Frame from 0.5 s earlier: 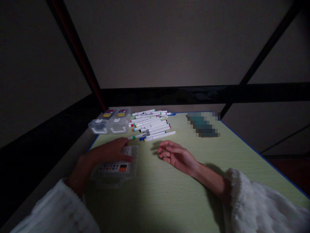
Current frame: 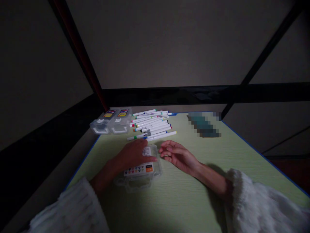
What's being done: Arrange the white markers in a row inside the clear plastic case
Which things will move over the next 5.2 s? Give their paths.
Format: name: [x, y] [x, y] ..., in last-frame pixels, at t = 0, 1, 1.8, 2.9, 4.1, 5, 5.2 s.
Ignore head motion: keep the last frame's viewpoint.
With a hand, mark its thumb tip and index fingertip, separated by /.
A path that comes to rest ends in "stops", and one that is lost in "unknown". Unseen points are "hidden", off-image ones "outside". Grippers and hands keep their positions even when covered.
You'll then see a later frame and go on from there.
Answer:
clear plastic hinged case with white labels: [139, 166] [141, 165] [147, 157] [154, 136] [165, 143] [164, 154] [164, 156]
left hand: [156, 160]/[146, 151] [135, 143]/[126, 152] [139, 139]/[137, 152] [160, 150]/[157, 145] [154, 147]/[146, 131] [147, 148]/[146, 144] [147, 148]/[146, 146]
right hand: [167, 150]/[164, 147] [161, 180]/[158, 145] [165, 173]/[164, 139] [181, 147]/[170, 133] [183, 139]/[179, 130] [184, 149]/[180, 146] [183, 147]/[180, 147]

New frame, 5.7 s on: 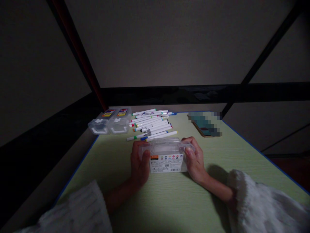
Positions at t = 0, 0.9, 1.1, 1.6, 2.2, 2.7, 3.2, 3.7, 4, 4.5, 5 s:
left hand: [147, 149]/[148, 147] [150, 148]/[151, 146] [150, 148]/[151, 146] [147, 145]/[151, 147] [149, 141]/[151, 149] [149, 144]/[148, 151] [149, 146]/[149, 149] [146, 144]/[149, 148] [145, 145]/[149, 148] [147, 139]/[156, 144] [140, 137]/[151, 140]
right hand: [186, 147]/[183, 148] [187, 145]/[183, 147] [187, 144]/[182, 147] [187, 146]/[182, 148] [189, 150]/[183, 149] [185, 140]/[180, 146] [183, 140]/[185, 146] [184, 138]/[183, 148] [185, 140]/[178, 145] [188, 138]/[177, 135] [193, 136]/[186, 136]

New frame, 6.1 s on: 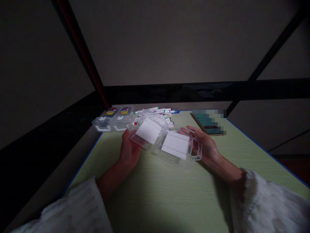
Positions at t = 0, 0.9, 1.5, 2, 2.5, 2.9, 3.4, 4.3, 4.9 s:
clear plastic hinged case with white labels: [163, 139] [169, 150] [172, 157] [173, 158] stops
left hand: [130, 129]/[138, 128] [138, 129]/[140, 125] [144, 134]/[144, 133] [145, 137]/[147, 136] [146, 138]/[148, 137] [145, 139]/[148, 138] [143, 139]/[147, 139] [142, 141]/[150, 138] [141, 142]/[150, 139]
right hand: [193, 130]/[189, 128] [194, 129]/[189, 126] [191, 131]/[187, 131] [189, 134]/[187, 134] [190, 136]/[185, 137] stops

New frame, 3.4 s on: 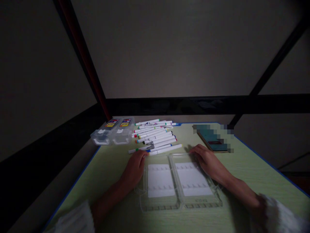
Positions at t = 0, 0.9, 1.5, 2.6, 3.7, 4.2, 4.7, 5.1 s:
right hand: [198, 155]/[189, 156] [198, 156]/[189, 156] [196, 155]/[189, 157] [185, 151]/[183, 142] [183, 156]/[180, 147] [185, 155]/[181, 144] [188, 152]/[184, 144] [190, 149]/[185, 145]

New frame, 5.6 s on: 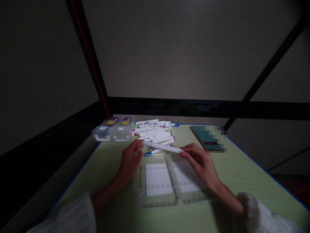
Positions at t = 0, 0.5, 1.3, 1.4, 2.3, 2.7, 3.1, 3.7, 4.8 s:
white marker with yellow ends: [163, 148] [155, 167] [150, 180] [150, 181] [148, 182] [148, 182] [148, 183] [148, 183] [149, 178]
left hand: [141, 151]/[143, 142] [142, 148]/[145, 144] [148, 157]/[150, 152] [148, 157]/[150, 152] [148, 159]/[147, 153] [148, 156]/[149, 154] [149, 157]/[148, 153] [148, 157]/[147, 154] [148, 153]/[147, 149]
right hand: [182, 153]/[179, 153] [168, 197]/[164, 192] [146, 224]/[146, 201] [145, 225]/[146, 202] [149, 219]/[144, 203] [149, 220]/[145, 206] [150, 220]/[146, 207] [150, 220]/[146, 208] [152, 213]/[147, 198]

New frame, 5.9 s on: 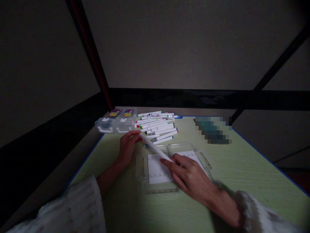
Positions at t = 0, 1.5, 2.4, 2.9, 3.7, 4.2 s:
white marker with yellow ends: [157, 150] [184, 128] [196, 131] stops
left hand: [140, 134]/[141, 133] [144, 139]/[146, 138] [146, 140]/[147, 140] stops
right hand: [172, 169]/[160, 161] [197, 140]/[197, 143] [203, 143]/[205, 147] [202, 143]/[205, 147] [201, 143]/[207, 147] [201, 140]/[207, 144]

